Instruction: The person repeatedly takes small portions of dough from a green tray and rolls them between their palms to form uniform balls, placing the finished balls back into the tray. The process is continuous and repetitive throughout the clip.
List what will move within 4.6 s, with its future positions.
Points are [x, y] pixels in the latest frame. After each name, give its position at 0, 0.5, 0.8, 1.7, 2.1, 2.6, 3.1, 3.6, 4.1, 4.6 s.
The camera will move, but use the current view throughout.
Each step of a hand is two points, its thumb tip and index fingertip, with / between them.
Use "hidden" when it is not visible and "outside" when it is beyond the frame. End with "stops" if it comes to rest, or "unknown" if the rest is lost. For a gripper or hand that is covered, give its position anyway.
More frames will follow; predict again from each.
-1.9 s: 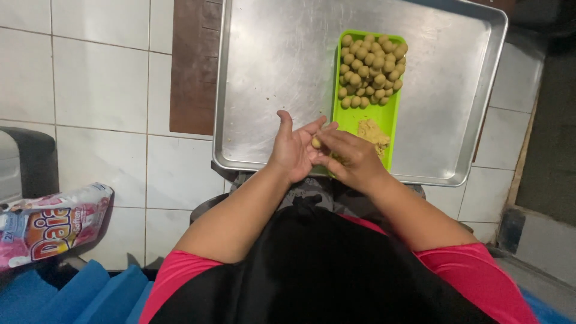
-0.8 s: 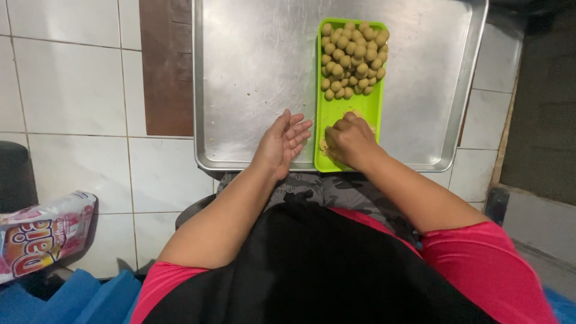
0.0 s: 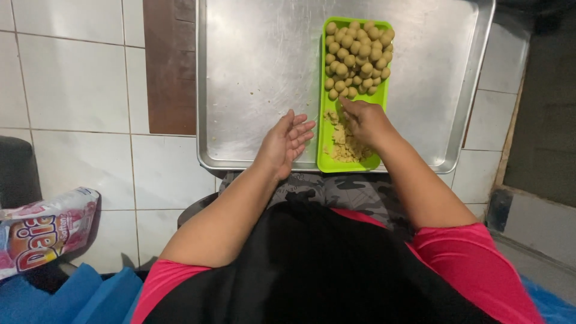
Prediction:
left hand: [291, 111]/[306, 117] [291, 113]/[306, 118] [292, 111]/[306, 114] [252, 103]/[295, 104] [275, 104]/[316, 103] [273, 207]/[277, 117] [281, 106]/[330, 112] [266, 199]/[280, 113] [268, 107]/[331, 113] [272, 112]/[333, 118]
right hand: [346, 115]/[339, 101] [334, 122]/[328, 114] [337, 124]/[330, 116] [267, 191]/[260, 127] [282, 125]/[297, 81] [279, 147]/[301, 94] [286, 136]/[310, 88] [279, 169]/[305, 100] [285, 177]/[309, 105] [275, 168]/[307, 94]

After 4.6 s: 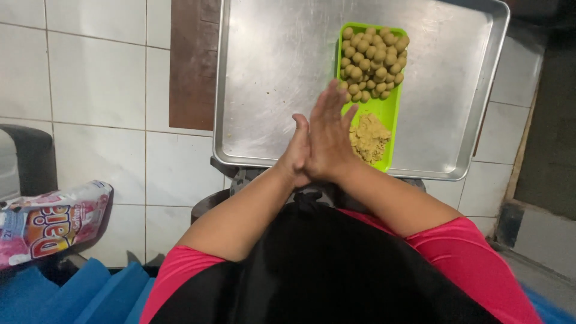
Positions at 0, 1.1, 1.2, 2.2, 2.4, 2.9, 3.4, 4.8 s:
left hand: [289, 110]/[346, 118] [291, 109]/[348, 122] [290, 107]/[346, 119] [296, 110]/[350, 120] [286, 110]/[333, 118] [270, 110]/[306, 122] [299, 108]/[314, 116] [315, 115]/[328, 120]
right hand: [288, 164]/[322, 94] [300, 153]/[332, 88] [280, 193]/[296, 118] [309, 140]/[338, 82] [285, 199]/[292, 129] [304, 155]/[293, 136] [374, 99]/[385, 82] [312, 150]/[312, 132]

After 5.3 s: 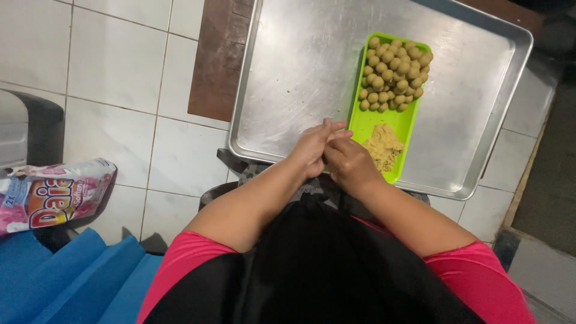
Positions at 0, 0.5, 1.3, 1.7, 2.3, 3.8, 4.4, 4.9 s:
small tan dough ball: [327, 144] [323, 139] [319, 136] [317, 134] hidden hidden hidden [330, 142]
left hand: [328, 118]/[343, 124] [300, 95]/[359, 110] [326, 111]/[344, 114] [306, 98]/[347, 102] [284, 101]/[340, 107] [317, 107]/[363, 118] [326, 107]/[360, 114] [318, 94]/[348, 121]
right hand: [327, 154]/[324, 151] [358, 157]/[357, 154] [322, 145]/[318, 142] [366, 145]/[363, 139] [293, 184]/[296, 118] [318, 138]/[361, 85] [317, 116]/[352, 80] [389, 101]/[342, 75]

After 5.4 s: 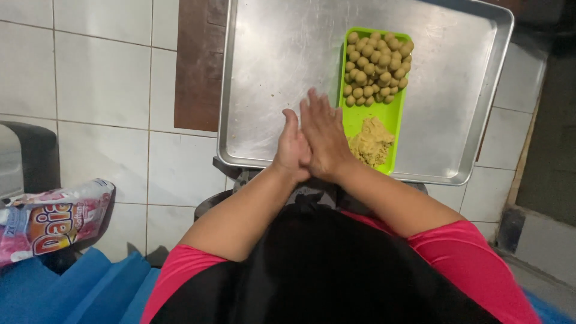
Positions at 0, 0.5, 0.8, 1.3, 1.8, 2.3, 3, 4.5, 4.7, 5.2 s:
small tan dough ball: hidden hidden hidden hidden hidden hidden hidden [333, 146] [314, 142] [312, 141]
left hand: [283, 100]/[329, 100] [298, 109]/[344, 117] [298, 123]/[332, 112] [284, 113]/[337, 119] [292, 111]/[350, 116] [283, 103]/[333, 97] [288, 101]/[316, 108] [317, 113]/[332, 117] [316, 111]/[332, 115] [306, 112]/[323, 113]
right hand: [300, 137]/[302, 102] [292, 177]/[310, 99] [299, 133]/[330, 85] [290, 201]/[305, 129] [306, 153]/[342, 87] [294, 177]/[309, 103] [350, 113]/[352, 102] [329, 147]/[321, 133] [313, 147]/[313, 136] [312, 139]/[312, 133]

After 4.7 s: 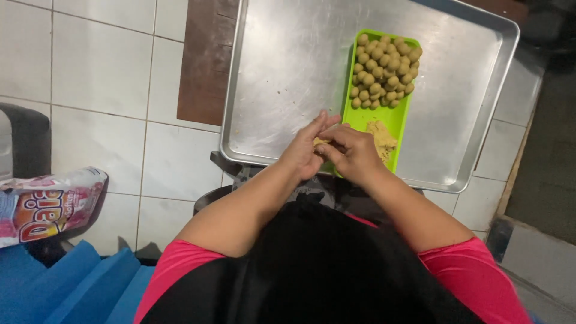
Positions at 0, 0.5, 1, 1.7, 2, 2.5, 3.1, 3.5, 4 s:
left hand: [323, 111]/[338, 116] [312, 111]/[329, 114] [300, 102]/[342, 110] [294, 176]/[309, 107] [291, 173]/[316, 96] [297, 106]/[345, 108] [284, 159]/[321, 108] [299, 105]/[341, 111] [305, 99]/[350, 108]
right hand: [318, 147]/[319, 136] [318, 140]/[318, 133] [356, 154]/[355, 140] [299, 141]/[325, 97] [306, 154]/[332, 95] [297, 180]/[328, 115] [288, 200]/[309, 126] [302, 152]/[328, 108] [302, 153]/[333, 95]

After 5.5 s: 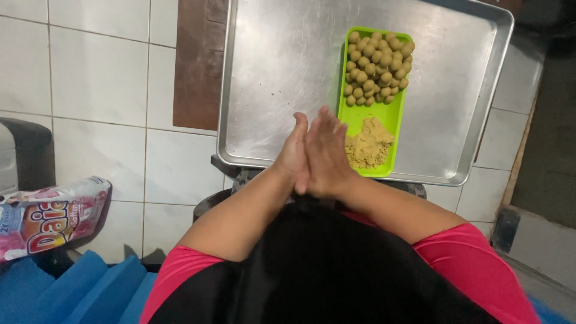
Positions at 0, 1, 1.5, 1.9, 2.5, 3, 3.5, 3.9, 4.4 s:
left hand: [294, 111]/[339, 113] [303, 113]/[341, 117] [303, 112]/[346, 117] [287, 110]/[338, 111] [301, 108]/[319, 115] [313, 115]/[325, 123] [316, 120]/[328, 125] [318, 120]/[327, 123] [314, 121]/[337, 125]
right hand: [290, 190]/[316, 121] [284, 200]/[293, 129] [302, 176]/[322, 116] [335, 129]/[334, 107] [356, 120]/[365, 104] [366, 147]/[369, 132] [340, 151]/[339, 147] [349, 149]/[347, 132] [316, 157]/[312, 157]

